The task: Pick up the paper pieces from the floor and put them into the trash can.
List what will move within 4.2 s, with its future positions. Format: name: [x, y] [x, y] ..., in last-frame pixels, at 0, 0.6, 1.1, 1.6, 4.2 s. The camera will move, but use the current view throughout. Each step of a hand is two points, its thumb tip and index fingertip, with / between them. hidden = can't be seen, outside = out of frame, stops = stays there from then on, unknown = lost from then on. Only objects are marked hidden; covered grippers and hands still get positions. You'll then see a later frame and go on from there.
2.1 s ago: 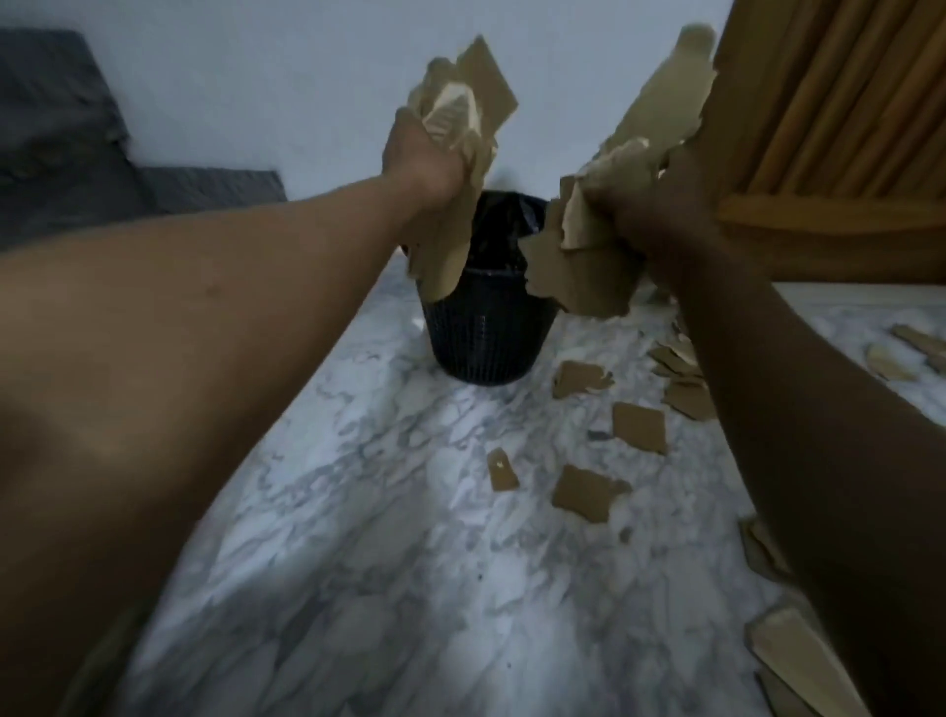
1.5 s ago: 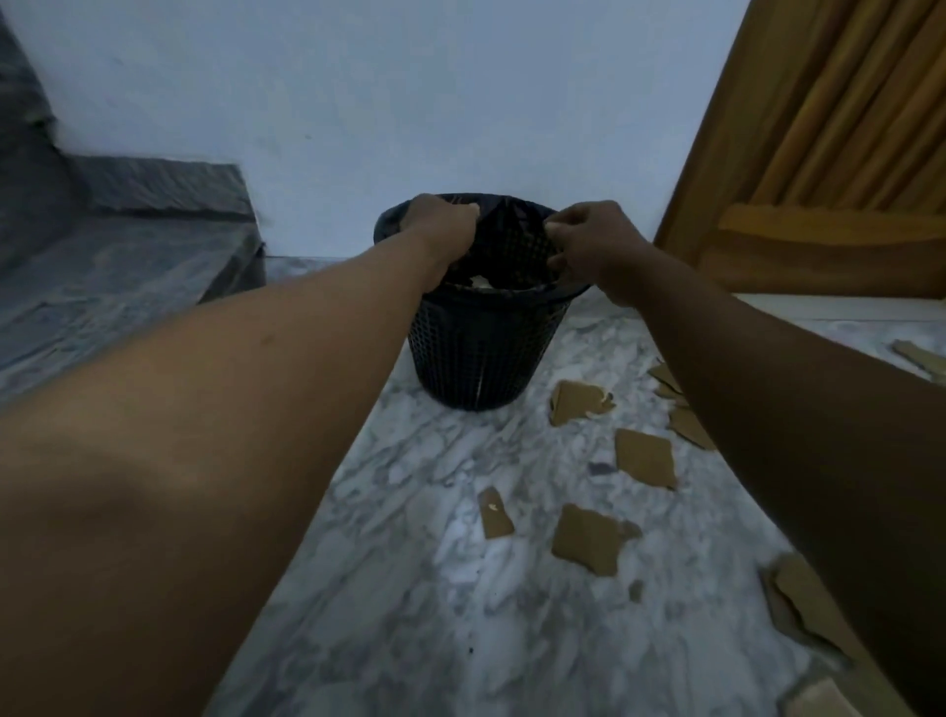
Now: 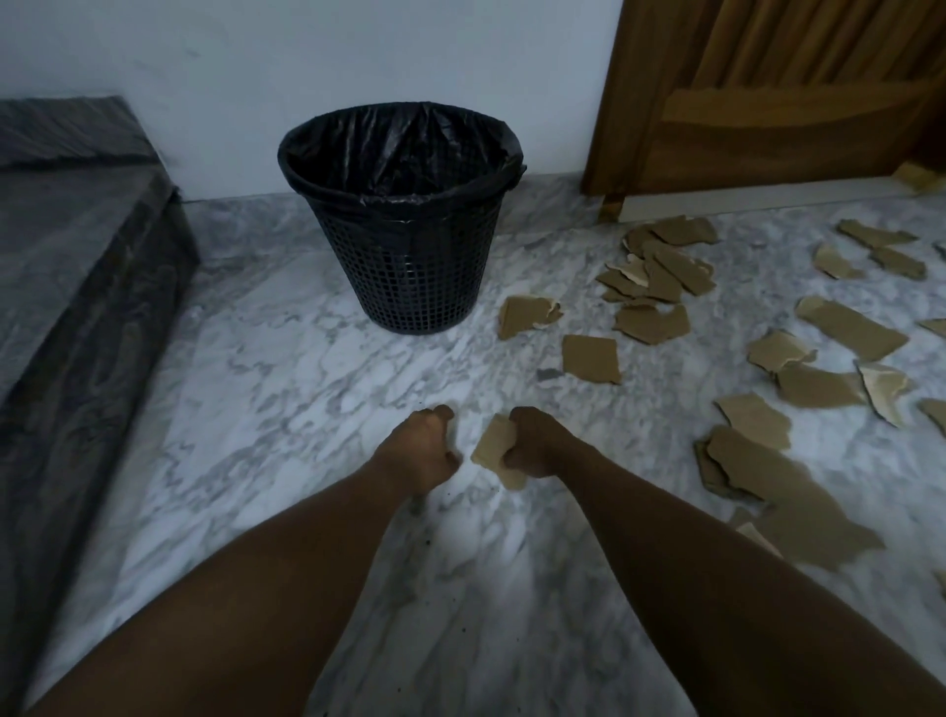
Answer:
bunch of cardboard pieces with white label: [791, 510] [791, 510] [852, 603] [911, 694] [890, 640]
bunch of torn cardboard pieces: [500, 449] [739, 463] [825, 463] [904, 464] outside
left hand: [454, 450]/[447, 416] [657, 521]/[623, 548] unknown
right hand: [503, 457]/[514, 425] [723, 476]/[735, 477] unknown

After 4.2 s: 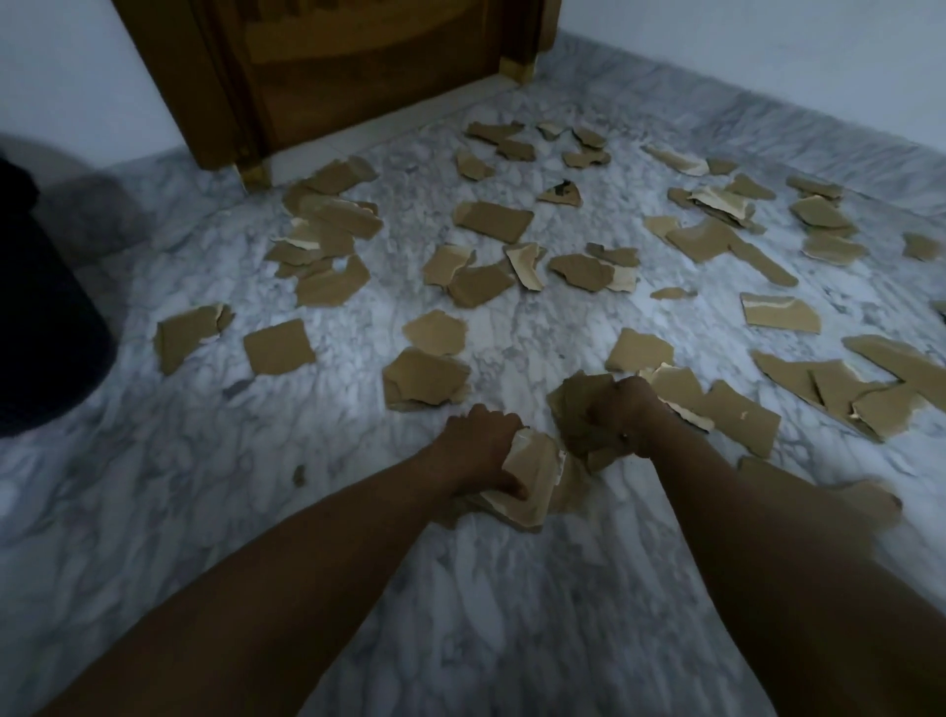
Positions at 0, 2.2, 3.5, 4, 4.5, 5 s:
bunch of cardboard pieces with white label: [525, 480] [216, 326] outside outside hidden hidden
bunch of torn cardboard pieces: [588, 417] [431, 356] [36, 24] outside hidden hidden
left hand: [528, 496]/[517, 429] [225, 327]/[183, 292] outside outside outside [206, 274]/[197, 255]
right hand: [588, 408]/[597, 404] [433, 355]/[443, 346] [5, 27]/[45, 14] outside [3, 50]/[56, 36] [287, 263]/[291, 258]

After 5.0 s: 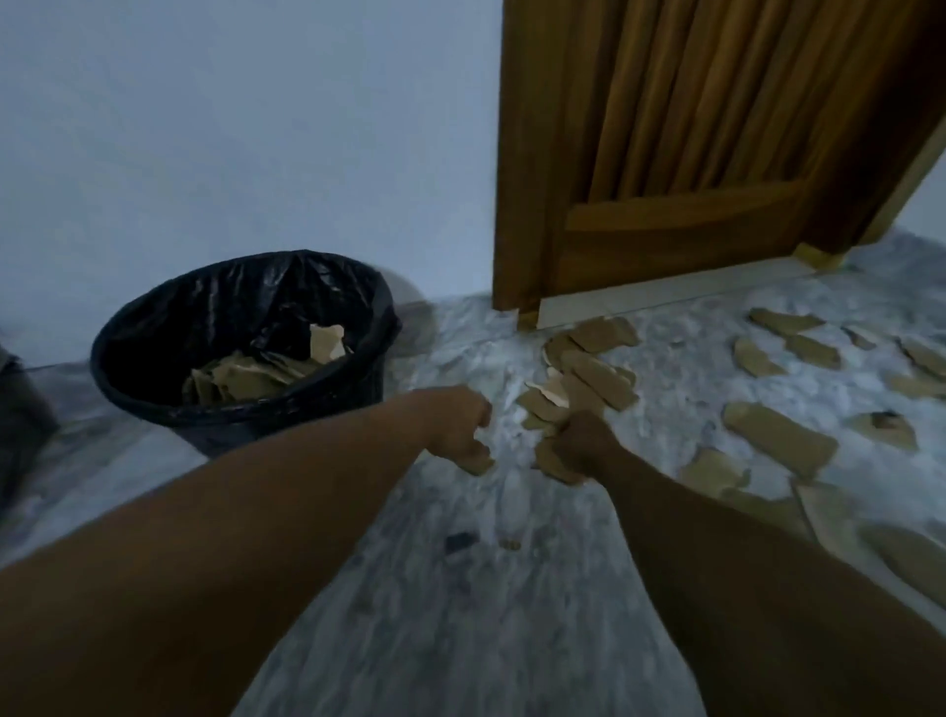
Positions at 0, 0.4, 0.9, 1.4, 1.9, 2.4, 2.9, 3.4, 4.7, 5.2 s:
bunch of torn cardboard pieces: [473, 458] [472, 465] [442, 499] [459, 503] [573, 476] [539, 486] [455, 440] [545, 416] [555, 449] [547, 416]
bunch of torn cardboard pieces: [557, 460] [556, 457] [560, 474] [535, 486] [597, 531] [594, 406] [572, 406] [631, 441] [577, 384] [640, 400]
left hand: [489, 442]/[483, 413] [478, 454]/[483, 439] [480, 490]/[481, 456] [473, 496]/[462, 482] [557, 459]/[558, 453] [524, 471]/[520, 462] [461, 396]/[459, 405] [534, 391]/[527, 377] [568, 423]/[535, 401] [557, 405]/[534, 397]
right hand: [553, 439]/[558, 435] [568, 466]/[573, 443] [571, 483]/[589, 464] [549, 451]/[557, 448] [604, 534]/[615, 528] [583, 401]/[595, 414] [564, 403]/[585, 406] [615, 428]/[616, 441] [576, 389]/[593, 383] [633, 406]/[640, 406]

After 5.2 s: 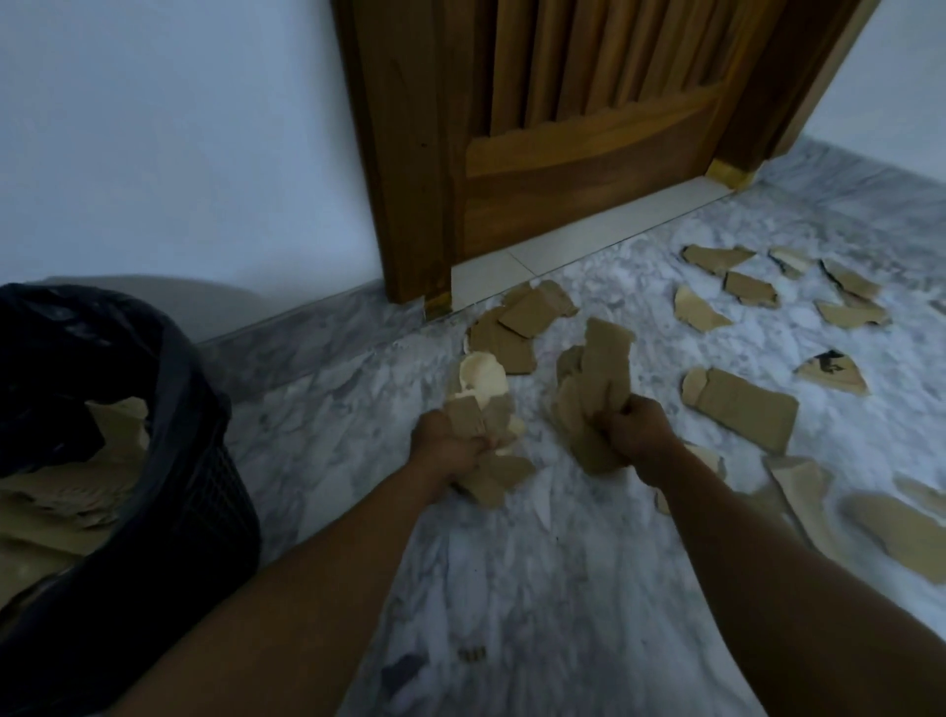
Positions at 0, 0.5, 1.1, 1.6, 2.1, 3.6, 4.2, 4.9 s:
black mesh trash can with liner: [111, 488] [111, 488] [111, 488] [111, 488] [111, 488] [336, 335] [758, 19] [646, 189]
bunch of torn cardboard pieces: [485, 429] [422, 398] [420, 399] [425, 452] [305, 176] hidden hidden hidden
bunch of torn cardboard pieces: [594, 396] [533, 320] [501, 333] [515, 422] [426, 116] hidden hidden hidden
left hand: [501, 437]/[467, 424] [429, 393]/[396, 384] [434, 395]/[387, 391] [431, 450]/[394, 445] [313, 157]/[266, 140] [70, 283]/[68, 296] [718, 114]/[706, 117] [632, 177]/[614, 199]
right hand: [592, 415]/[598, 409] [526, 316]/[527, 328] [482, 327]/[530, 318] [489, 444]/[515, 424] [382, 153]/[438, 77] [459, 241]/[442, 254] outside [750, 193]/[787, 165]

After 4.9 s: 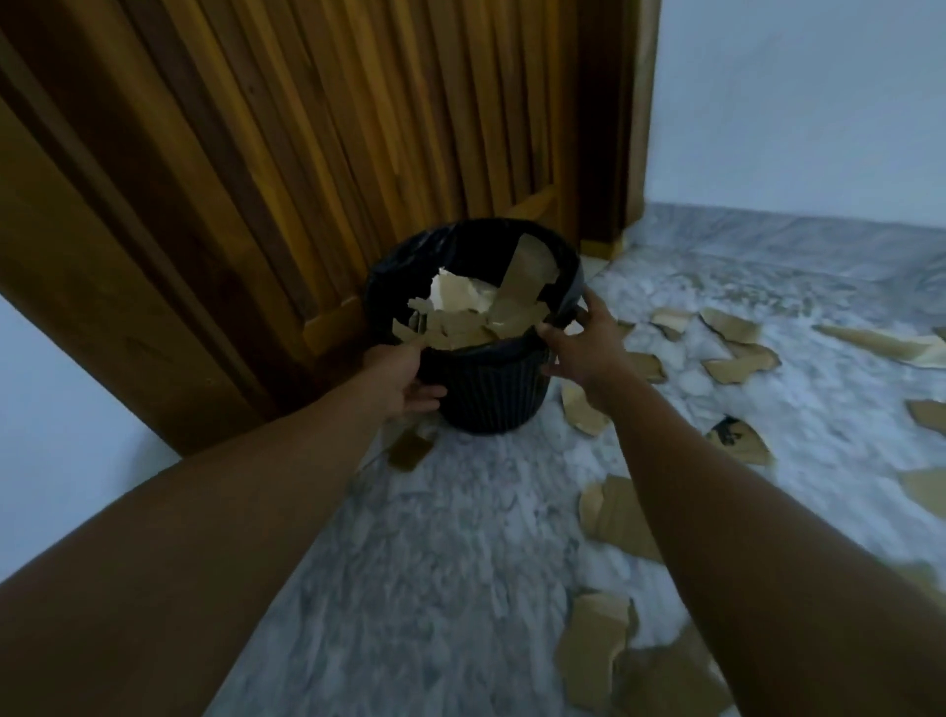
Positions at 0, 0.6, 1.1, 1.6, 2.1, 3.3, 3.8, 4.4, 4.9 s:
bunch of torn cardboard pieces: [409, 449] [412, 450] [531, 533] [582, 615] [617, 590] [647, 537] [759, 497] [920, 624] [823, 633]
bunch of torn cardboard pieces: [668, 680] [668, 680] [635, 674] [646, 668] [702, 644] [718, 585] [874, 689] outside outside
left hand: [430, 341]/[429, 358] [436, 469]/[427, 447] [526, 547]/[525, 528] [586, 650]/[561, 560] [611, 596]/[595, 553] [656, 548]/[610, 499] [761, 482]/[726, 476] [931, 615]/[879, 563] [803, 582]/[790, 581]
right hand: [542, 328]/[573, 287] [603, 552]/[627, 531] [628, 652]/[722, 636] [619, 663]/[648, 642] [686, 606]/[718, 624] [708, 612]/[741, 596] [864, 669]/[933, 711] outside outside

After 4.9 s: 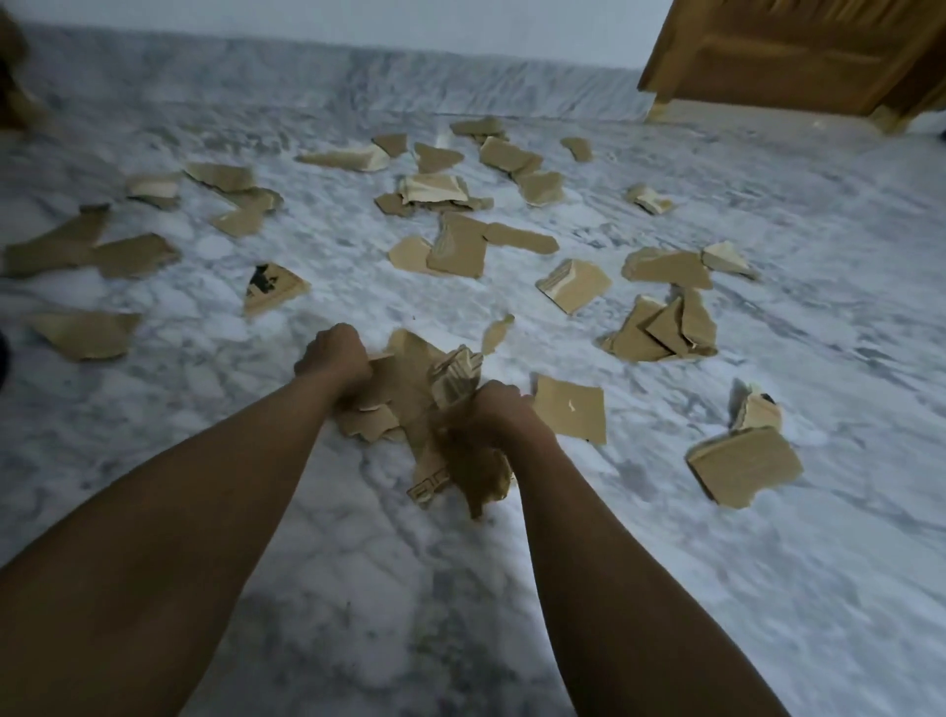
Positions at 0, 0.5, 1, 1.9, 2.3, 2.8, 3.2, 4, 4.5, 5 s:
bunch of torn cardboard pieces: [392, 387] [394, 388] [392, 404] [404, 399] [426, 394] [352, 506] [357, 511] [224, 502] outside outside
bunch of torn cardboard pieces: [461, 432] [505, 387] [564, 392] [529, 420] [532, 419] [506, 419] [476, 342] [329, 413] outside hidden
left hand: [363, 362]/[355, 368] [388, 405]/[365, 397] [369, 455]/[314, 397] [403, 398]/[338, 364] [436, 379]/[383, 364] [350, 501]/[332, 454] [353, 506]/[339, 451] [209, 485]/[179, 436] outside outside
right hand: [435, 428]/[465, 420] [491, 360]/[495, 372] [540, 377]/[554, 396] [512, 409]/[533, 410] [514, 411]/[530, 410] [488, 416]/[509, 414] [466, 333]/[477, 346] [292, 417]/[340, 395] outside outside

